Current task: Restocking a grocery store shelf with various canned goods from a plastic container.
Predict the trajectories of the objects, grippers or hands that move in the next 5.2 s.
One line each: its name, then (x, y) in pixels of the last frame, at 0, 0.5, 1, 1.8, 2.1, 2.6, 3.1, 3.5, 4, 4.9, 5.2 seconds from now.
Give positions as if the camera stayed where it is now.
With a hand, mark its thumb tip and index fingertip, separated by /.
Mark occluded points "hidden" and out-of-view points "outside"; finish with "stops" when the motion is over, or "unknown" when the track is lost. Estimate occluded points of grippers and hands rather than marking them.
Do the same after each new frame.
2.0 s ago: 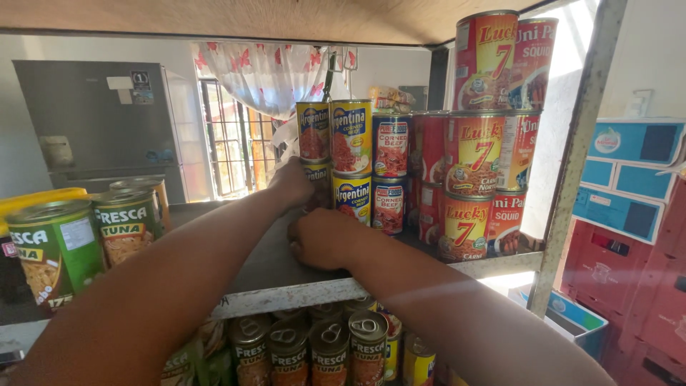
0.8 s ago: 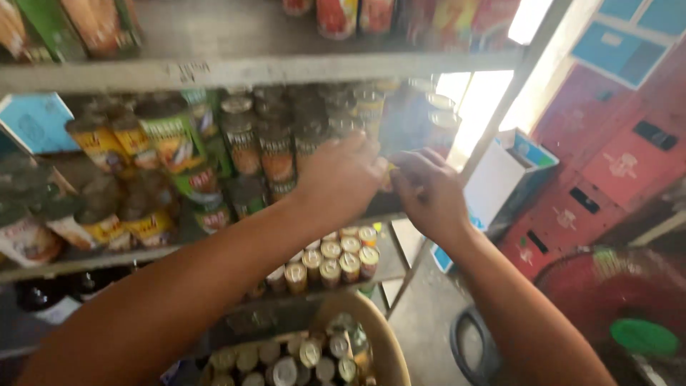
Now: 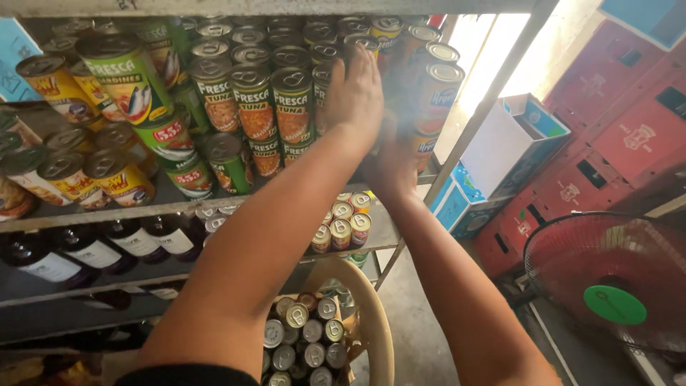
yellow Argentina corned beef can: hidden hidden (397, 107) (352, 225) hidden outside outside outside outside outside outside
yellow Argentina corned beef can: hidden hidden (398, 159) (354, 261) (325, 156) outside outside outside outside outside outside
left hand: (363, 91)/(370, 48) (382, 73)/(385, 60) (404, 126)/(414, 100) (336, 210)/(329, 177) unknown
right hand: (365, 151)/(386, 120) (362, 143)/(380, 120) (365, 167)/(419, 144) (327, 262)/(355, 186) (282, 122)/(344, 58) outside outside outside outside outside outside

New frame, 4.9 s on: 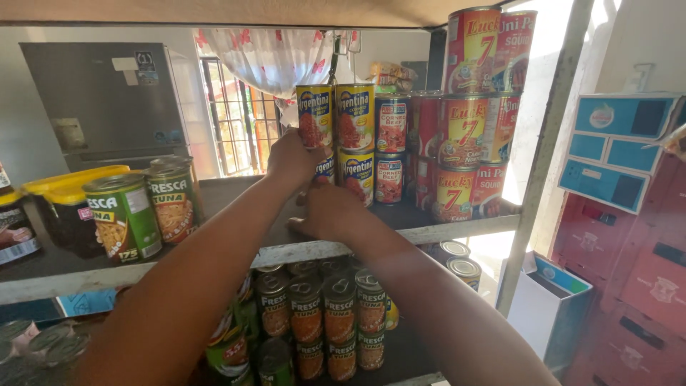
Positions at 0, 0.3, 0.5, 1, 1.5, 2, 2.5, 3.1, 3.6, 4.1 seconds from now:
yellow Argentina corned beef can: (314, 118) (318, 117) (321, 117) (319, 112) (328, 115) hidden hidden hidden hidden hidden
yellow Argentina corned beef can: (322, 175) (325, 175) (326, 175) (324, 170) (340, 193) stops
yellow Argentina corned beef can: hidden hidden hidden hidden hidden hidden hidden hidden (427, 351) (450, 354)
left hand: (329, 153)/(310, 142) (331, 152)/(313, 139) (332, 150)/(317, 137) (332, 147)/(315, 133) (322, 139)/(309, 132) (431, 342)/(434, 329) (415, 328)/(408, 311) (413, 318)/(406, 307) (423, 303)/(421, 302) (428, 297)/(426, 295)
right hand: (291, 225)/(301, 205) (290, 226)/(299, 211) (290, 223)/(301, 218) (289, 222)/(298, 213) (299, 217)/(298, 208) (442, 330)/(438, 315) (432, 377)/(425, 365) (411, 366)/(419, 345) (410, 364)/(436, 342) (427, 365)/(459, 337)

